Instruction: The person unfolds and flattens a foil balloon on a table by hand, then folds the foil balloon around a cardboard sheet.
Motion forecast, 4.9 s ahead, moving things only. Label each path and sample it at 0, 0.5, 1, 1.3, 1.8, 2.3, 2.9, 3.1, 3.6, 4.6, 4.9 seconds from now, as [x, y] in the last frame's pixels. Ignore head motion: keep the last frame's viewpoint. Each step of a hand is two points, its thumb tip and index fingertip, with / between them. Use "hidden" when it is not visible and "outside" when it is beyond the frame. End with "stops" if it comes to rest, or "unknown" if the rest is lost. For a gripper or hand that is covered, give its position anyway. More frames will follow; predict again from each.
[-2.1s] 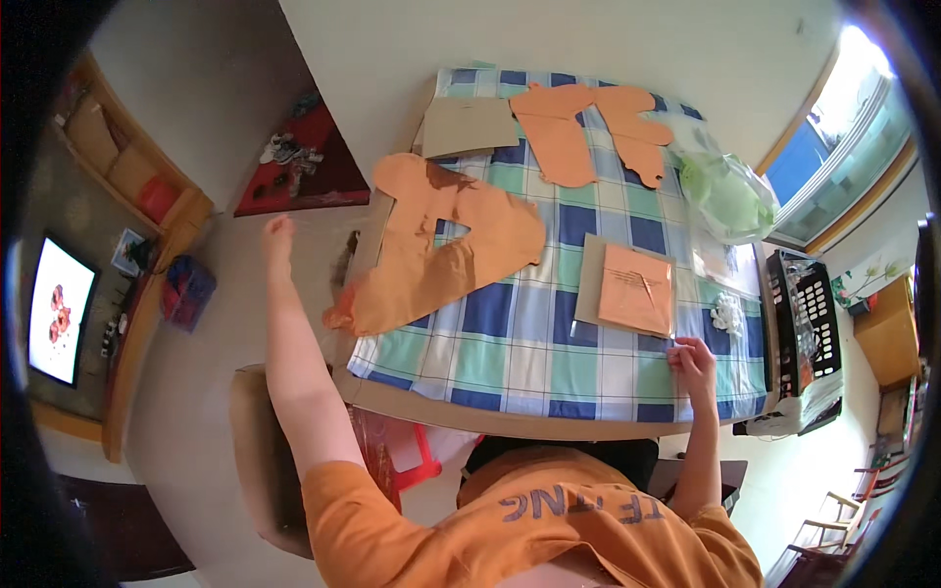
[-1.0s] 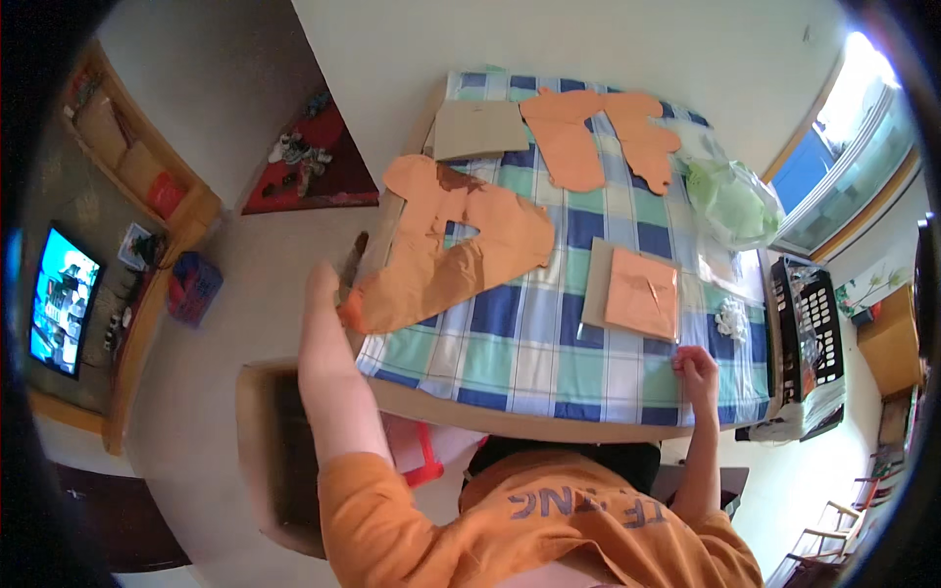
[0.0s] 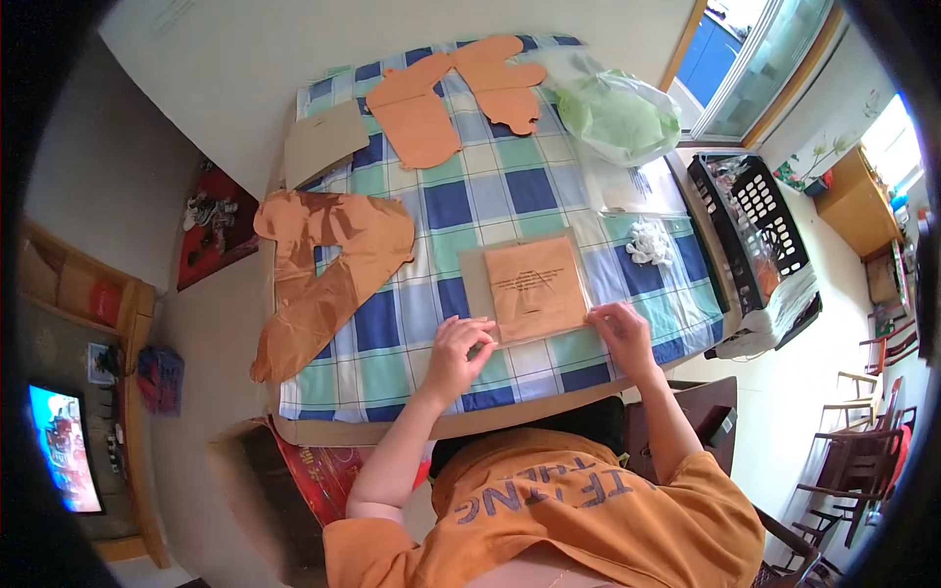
clear packet with folded copper balloon and cardboard: [531, 288] [531, 288] [531, 288] [531, 288] [531, 288] [532, 284] [472, 362] [293, 410] [260, 453] [273, 455] [275, 458]
left hand: [494, 346]/[486, 346] [486, 341]/[486, 332] [476, 332]/[477, 319] [474, 329]/[478, 316] [488, 278]/[491, 264] [532, 224]/[526, 231] [460, 297]/[457, 292] [259, 385]/[261, 366] [234, 453]/[233, 443] [255, 445]/[258, 442] [255, 460]/[260, 456]
right hand: [598, 321]/[598, 319] [591, 316]/[592, 304] [592, 308]/[592, 295] [592, 304]/[593, 288] [592, 301]/[598, 290] [591, 299]/[594, 295] [551, 263]/[542, 267] [577, 264]/[569, 261] [592, 265]/[587, 261] stops

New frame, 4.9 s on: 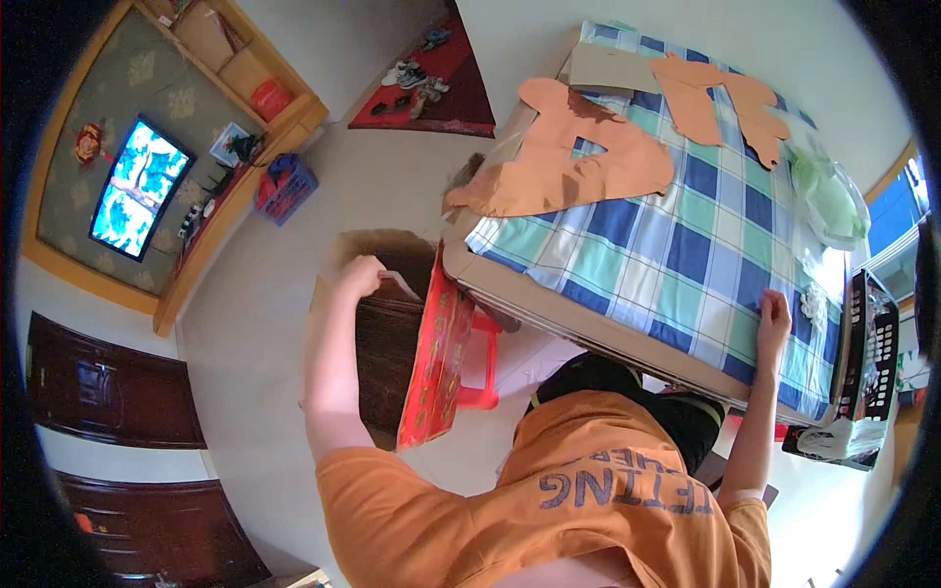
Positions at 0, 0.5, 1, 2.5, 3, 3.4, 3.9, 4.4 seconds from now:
clear packet with folded copper balloon and cardboard: [391, 291] [391, 304] [392, 316] hidden hidden hidden hidden hidden
left hand: [370, 280]/[377, 280] [391, 295]/[396, 293] [385, 319]/[388, 318] [640, 157]/[636, 153] [548, 132]/[545, 133] [482, 153]/[479, 154] [471, 167]/[468, 167] [529, 130]/[529, 130]
right hand: [767, 298]/[765, 292] [767, 298]/[765, 292] [767, 299]/[765, 293] [742, 278]/[740, 274] stops

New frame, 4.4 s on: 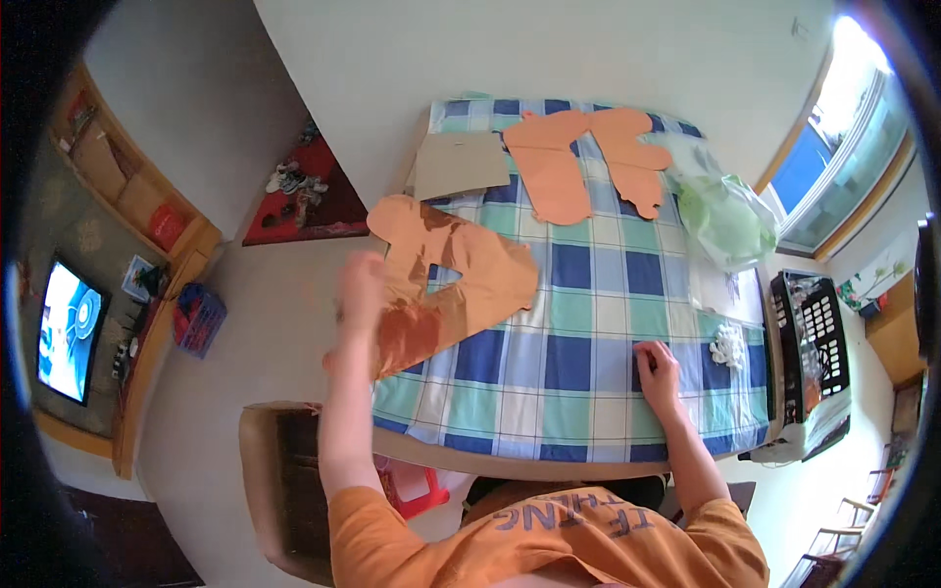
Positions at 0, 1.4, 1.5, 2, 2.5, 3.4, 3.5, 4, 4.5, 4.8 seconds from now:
copper foil letter A balloon: [440, 291] [336, 284] [332, 269] [278, 306] [257, 309] [159, 315] [184, 286] [615, 328] [612, 335] [609, 336]
left hand: [383, 268]/[383, 266] [263, 274]/[272, 262] [253, 278]/[266, 267] [225, 310]/[216, 315] [185, 281]/[185, 271] [159, 251]/[156, 236] [195, 223]/[189, 210] [595, 412]/[616, 401] [535, 332]/[531, 297] [550, 362]/[557, 332]
right hand: [644, 354]/[642, 351] [513, 311]/[510, 289] [517, 310]/[514, 287] [519, 310]/[514, 286] [516, 309]/[511, 286] [529, 297]/[524, 278] [541, 294]/[537, 276] [673, 318]/[668, 309] [677, 331]/[691, 314] [686, 331]/[706, 300]

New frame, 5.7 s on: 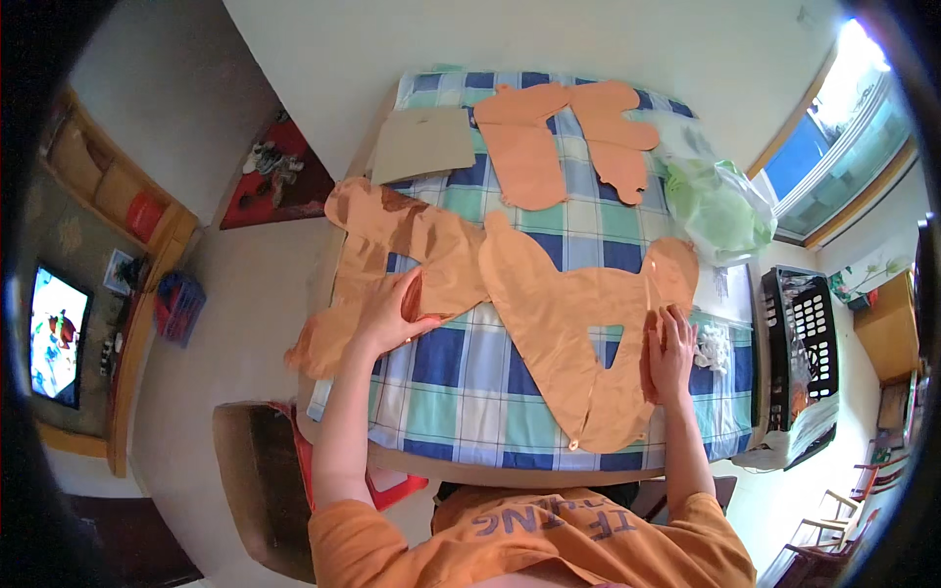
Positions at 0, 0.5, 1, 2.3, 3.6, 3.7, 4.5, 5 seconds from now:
copper foil letter E balloon: [615, 138] [615, 138] [609, 135] [614, 272] [596, 319] stops
left hand: [435, 327]/[416, 269] [552, 264]/[557, 224] [609, 219]/[605, 187] [545, 363]/[547, 329] [573, 382]/[583, 350] [574, 383]/[583, 350] [535, 239]/[539, 223] [521, 190]/[520, 190]
right hand: [657, 334]/[665, 312] [637, 210]/[640, 207] [609, 178]/[616, 177] [614, 382]/[610, 369] [632, 298]/[641, 270] [632, 299]/[641, 271] [595, 243]/[594, 216] [538, 200]/[530, 195]

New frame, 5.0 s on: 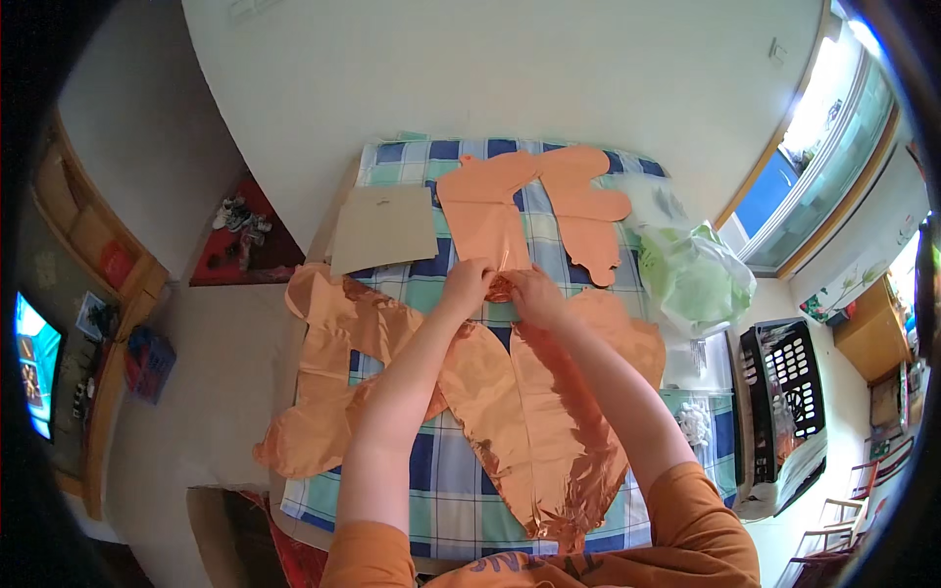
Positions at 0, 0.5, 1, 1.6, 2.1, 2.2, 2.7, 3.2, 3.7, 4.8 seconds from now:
copper foil letter L balloon: [484, 218] [486, 220] [480, 219] [504, 196] [500, 196] [520, 182] [720, 228] [773, 427] [713, 484] [661, 458]
left hand: [493, 276]/[491, 275] [501, 307]/[499, 297] [495, 269]/[489, 269] [499, 270]/[498, 242] [497, 234]/[495, 216] [505, 230]/[501, 212] [525, 194]/[521, 171] [678, 453]/[722, 333] [675, 452]/[680, 406] [721, 395]/[718, 355]
right hand: [511, 287]/[502, 280] [525, 257]/[524, 258] [512, 275]/[513, 271] [553, 206]/[551, 203] [561, 221]/[558, 217] [595, 208]/[590, 200] [810, 262]/[814, 224] [851, 379]/[845, 372] [859, 417]/[852, 400] [826, 384]/[843, 303]

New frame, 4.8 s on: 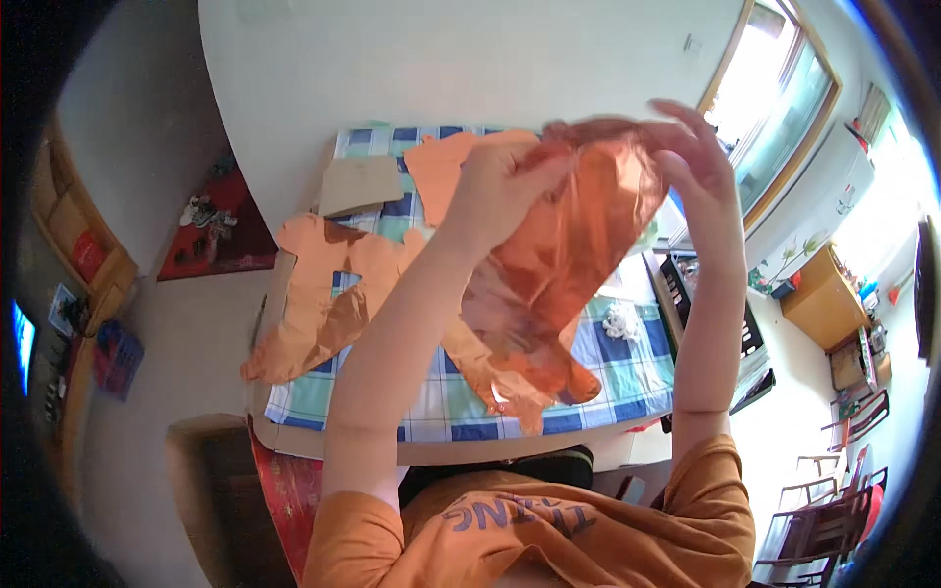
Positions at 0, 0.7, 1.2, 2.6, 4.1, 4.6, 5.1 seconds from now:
copper foil letter L balloon: [566, 250] [529, 280] [511, 307] [518, 309] stops
left hand: [569, 164]/[570, 159] [529, 356]/[543, 343] [503, 393]/[516, 378] [489, 401]/[513, 384] [522, 338]/[518, 309] stops
right hand: [645, 162]/[643, 125] [543, 243]/[535, 215] [551, 315]/[547, 291] unknown

